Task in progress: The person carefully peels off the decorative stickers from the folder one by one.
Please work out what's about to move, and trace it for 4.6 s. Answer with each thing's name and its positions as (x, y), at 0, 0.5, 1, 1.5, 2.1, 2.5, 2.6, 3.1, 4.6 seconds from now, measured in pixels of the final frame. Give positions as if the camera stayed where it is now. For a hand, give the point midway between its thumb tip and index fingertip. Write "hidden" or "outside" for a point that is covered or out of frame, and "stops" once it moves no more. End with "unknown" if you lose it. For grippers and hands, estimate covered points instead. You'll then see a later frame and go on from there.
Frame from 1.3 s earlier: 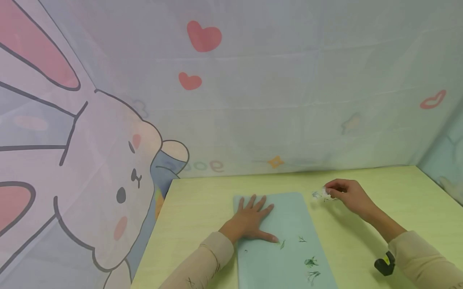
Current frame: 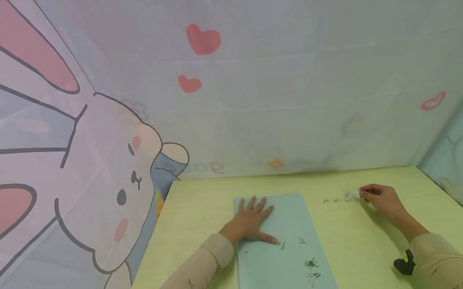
right hand: (350, 188) (351, 191) (353, 191) (354, 191) (348, 185) (335, 183) (331, 183) (315, 188) (279, 219)

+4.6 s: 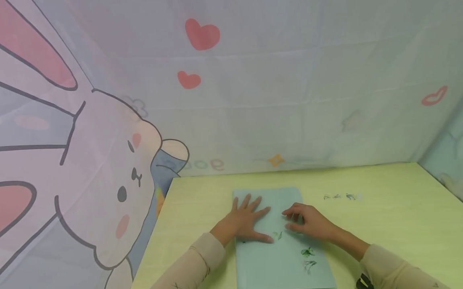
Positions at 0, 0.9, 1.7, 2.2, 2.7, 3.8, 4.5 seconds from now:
slender green leaf sticker: (279, 235) (279, 235) (279, 235) (279, 235) (278, 235) (277, 231) (283, 223)
right hand: (279, 216) (275, 230) (275, 230) (275, 229) (273, 229) (275, 225) (279, 218)

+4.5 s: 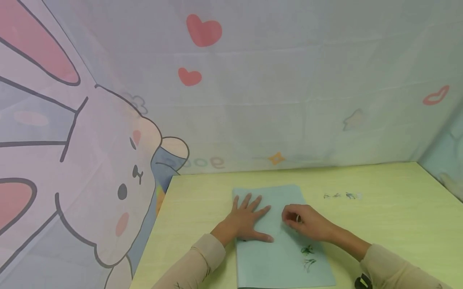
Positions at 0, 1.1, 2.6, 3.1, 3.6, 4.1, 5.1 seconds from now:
slender green leaf sticker: (284, 222) (296, 203) (349, 177) (364, 184) (369, 190) (372, 192) hidden
right hand: (279, 217) (292, 199) (342, 175) (356, 180) (362, 185) (365, 188) (362, 183)

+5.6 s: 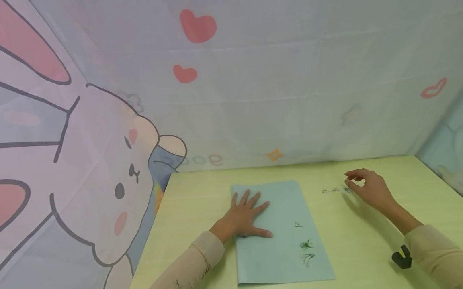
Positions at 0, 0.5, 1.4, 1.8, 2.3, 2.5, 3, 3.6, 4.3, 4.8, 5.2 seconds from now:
small green sprig sticker: (298, 225) (298, 225) (298, 225) (298, 225) (298, 225) (298, 225) (297, 224) (297, 224) (303, 206) (317, 193) (319, 191)
right hand: (337, 176) (320, 182) (296, 198) (291, 210) (289, 219) (290, 219) (290, 219) (291, 218) (299, 203) (310, 190) (314, 188)

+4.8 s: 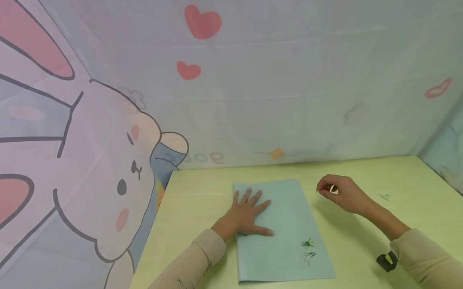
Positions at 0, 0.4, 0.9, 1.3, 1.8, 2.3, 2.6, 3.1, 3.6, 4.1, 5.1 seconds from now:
small green sprig sticker: (318, 193) (321, 191) (312, 208) (311, 211) (318, 208) (332, 203) stops
right hand: (311, 190) (316, 187) (314, 197) (305, 207) (315, 209) (328, 202) (330, 199) (308, 213) (301, 232) stops

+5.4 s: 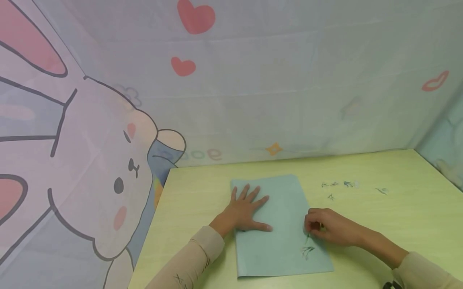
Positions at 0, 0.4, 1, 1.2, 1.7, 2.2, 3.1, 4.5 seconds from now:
bushy green plant sticker: (307, 235) (306, 230) (305, 226) (308, 220) (310, 208) (320, 192) (345, 191) hidden
right hand: (302, 227) (301, 223) (299, 213) (300, 210) (302, 201) (313, 187) (335, 183) (321, 194)

